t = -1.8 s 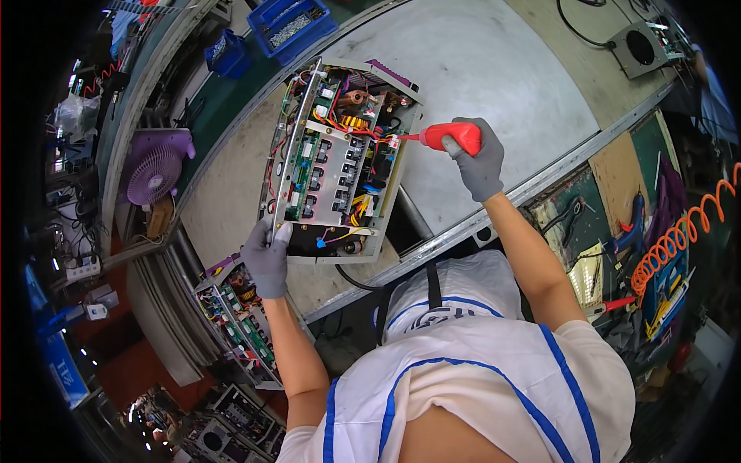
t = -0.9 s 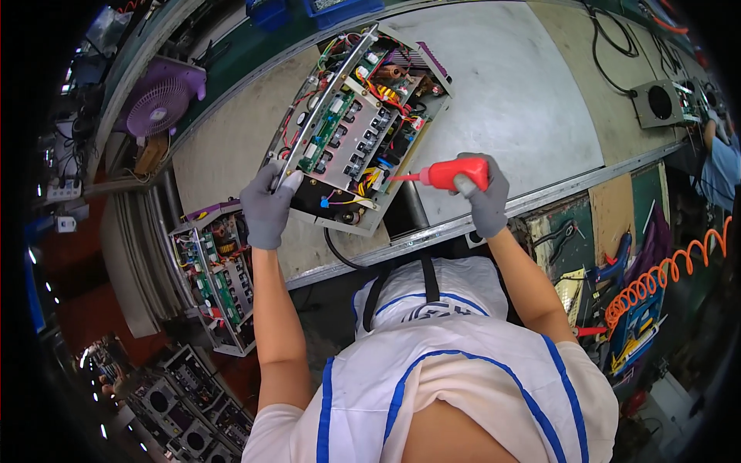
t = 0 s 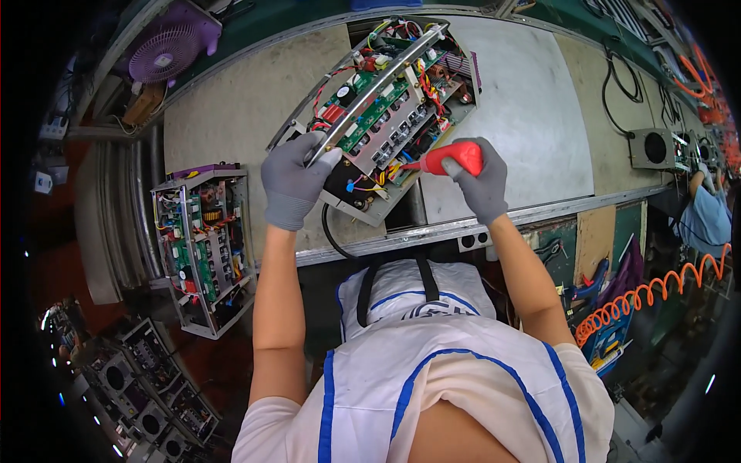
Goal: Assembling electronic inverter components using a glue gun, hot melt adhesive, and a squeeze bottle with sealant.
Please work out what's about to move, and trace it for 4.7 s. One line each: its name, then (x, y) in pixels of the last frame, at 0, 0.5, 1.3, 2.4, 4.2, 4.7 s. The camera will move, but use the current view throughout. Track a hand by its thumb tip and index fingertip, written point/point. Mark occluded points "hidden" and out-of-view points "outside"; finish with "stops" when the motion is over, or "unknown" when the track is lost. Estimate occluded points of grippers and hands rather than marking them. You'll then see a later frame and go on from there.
red squeeze bottle: (450, 160) (432, 148) (421, 162) (375, 219) (509, 158) (492, 95)
left hand: (336, 154)/(323, 142) (342, 156)/(328, 142) (345, 159)/(331, 145) (330, 143)/(317, 130) (332, 160)/(320, 146) (322, 161)/(314, 145)
right hand: (444, 163)/(456, 150) (419, 157)/(434, 134) (410, 173)/(421, 143) (380, 235)/(368, 216) (527, 162)/(522, 149) (499, 95)/(505, 88)

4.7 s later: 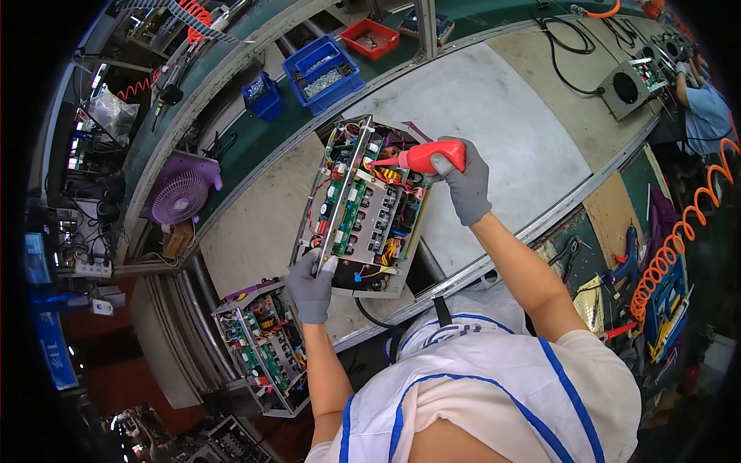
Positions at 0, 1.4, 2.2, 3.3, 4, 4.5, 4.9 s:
open metal inverter chassis: (364, 206) (363, 207) (362, 207) (405, 220) stops
red squeeze bottle: (432, 157) (435, 152) (441, 153) (481, 150) (470, 144) (470, 127) (466, 127)
left hand: (332, 263)/(322, 252) (332, 265)/(321, 254) (339, 265)/(326, 254) (414, 298)/(404, 294) (414, 295)/(403, 285) (417, 296)/(406, 288) (418, 296)/(406, 290)
right hand: (435, 156)/(441, 143) (437, 152)/(446, 139) (447, 151)/(454, 139) (474, 154)/(490, 131) (462, 149)/(472, 122) (467, 121)/(477, 110) (462, 123)/(473, 109)

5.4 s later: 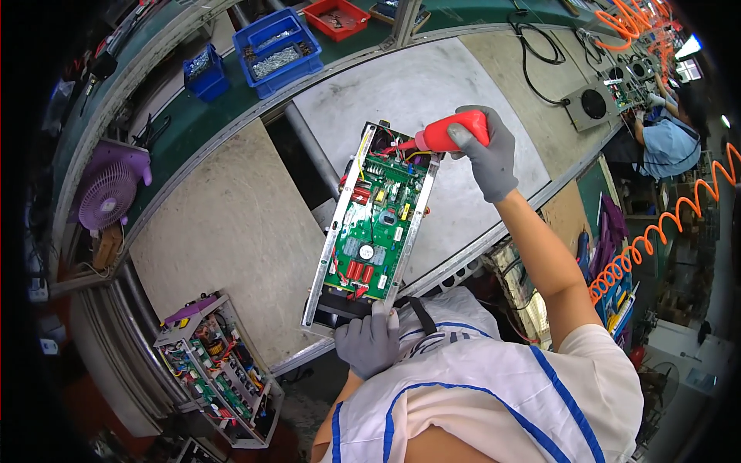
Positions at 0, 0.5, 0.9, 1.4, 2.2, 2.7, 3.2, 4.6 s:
open metal inverter chassis: (372, 229) (372, 229) (368, 230) (369, 233) (369, 238) (368, 240) (368, 243) (363, 250)
red squeeze bottle: (452, 133) (455, 134) (452, 168) (433, 170) (463, 175) (473, 205) (430, 201) (402, 212)
left hand: (391, 316)/(380, 309) (390, 316)/(379, 310) (389, 313)/(378, 307) (391, 321)/(375, 311) (391, 324)/(320, 322) (389, 324)/(323, 319) (388, 324)/(328, 316) (388, 323)/(334, 314)
right hand: (452, 127)/(460, 115) (456, 130)/(462, 117) (445, 175)/(465, 145) (415, 183)/(439, 150) (446, 185)/(473, 155) (475, 209)/(487, 165) (416, 210)/(440, 172) (386, 223)/(387, 188)

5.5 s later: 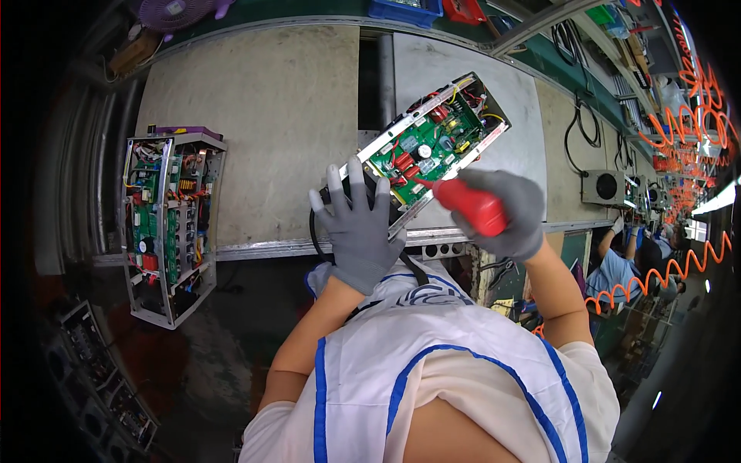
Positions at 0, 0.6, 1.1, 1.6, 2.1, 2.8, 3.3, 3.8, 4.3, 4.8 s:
open metal inverter chassis: (417, 153) (410, 153) (409, 153) (418, 153) (405, 148) (444, 179) (451, 179) (454, 193) (472, 182) (469, 188)
red squeeze bottle: (468, 204) (405, 152) (417, 171) (425, 198) (494, 153) (508, 125) (548, 255) (516, 277) (573, 243) (525, 170)
left hand: (396, 231)/(384, 181) (400, 231)/(392, 190) (402, 232)/(390, 188) (402, 232)/(378, 190) (360, 165)/(342, 155) (457, 237)/(442, 235) (396, 128)/(403, 105) (408, 118)/(415, 101) (452, 108)/(449, 91) (453, 107)/(458, 94)
right hand: (456, 218)/(465, 181) (390, 173)/(386, 133) (408, 185)/(404, 148) (424, 210)/(416, 177) (525, 168)/(507, 153) (536, 126)/(515, 120) (560, 274)/(549, 247) (531, 301)/(526, 274) (582, 258)/(573, 239) (509, 169)/(541, 171)

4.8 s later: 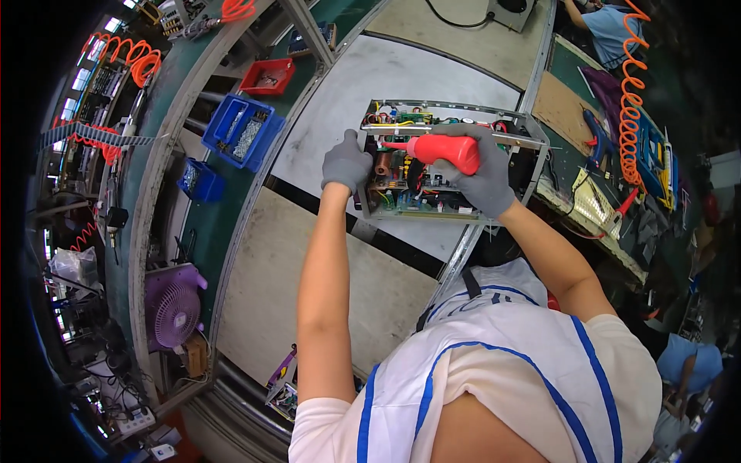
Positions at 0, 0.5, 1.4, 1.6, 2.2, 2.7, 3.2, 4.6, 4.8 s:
red squeeze bottle: (443, 150) (431, 161) (464, 203) (415, 221) (418, 216) (425, 184) (423, 208) (472, 227) (462, 233)
right hand: (435, 168)/(451, 131) (421, 181)/(434, 144) (459, 215)/(475, 183) (410, 232)/(417, 205) (408, 231)/(417, 204) (418, 192)/(428, 167) (422, 220)/(425, 196) (463, 237)/(475, 216) (457, 242)/(463, 224)

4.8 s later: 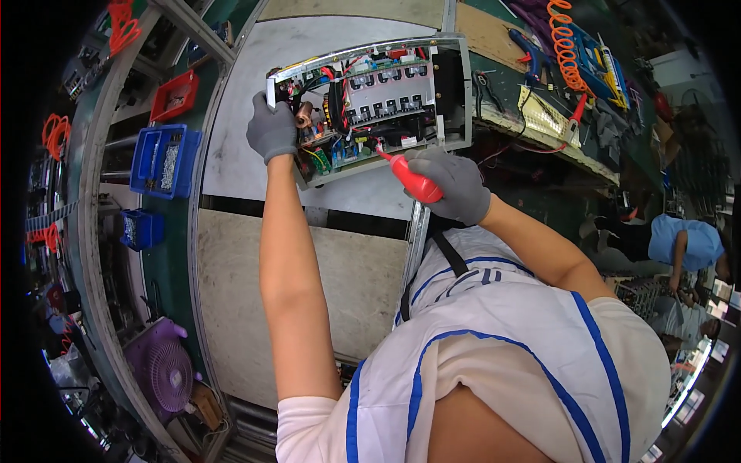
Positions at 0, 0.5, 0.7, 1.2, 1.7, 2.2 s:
open metal inverter chassis: (372, 108) (370, 109) (369, 108) (364, 107) (366, 109) (394, 150)
red squeeze bottle: (415, 178) (441, 173) (447, 167) (464, 157) (514, 145) (535, 139)
left hand: (278, 105)/(266, 94) (276, 108)/(263, 97) (275, 108)/(262, 98) (271, 110)/(255, 100) (274, 124)/(260, 113) (304, 194)/(278, 180)
right hand: (412, 190)/(412, 167) (434, 184)/(441, 158) (440, 178)/(450, 153) (453, 167)/(470, 142) (537, 139)/(516, 133) (558, 130)/(522, 121)

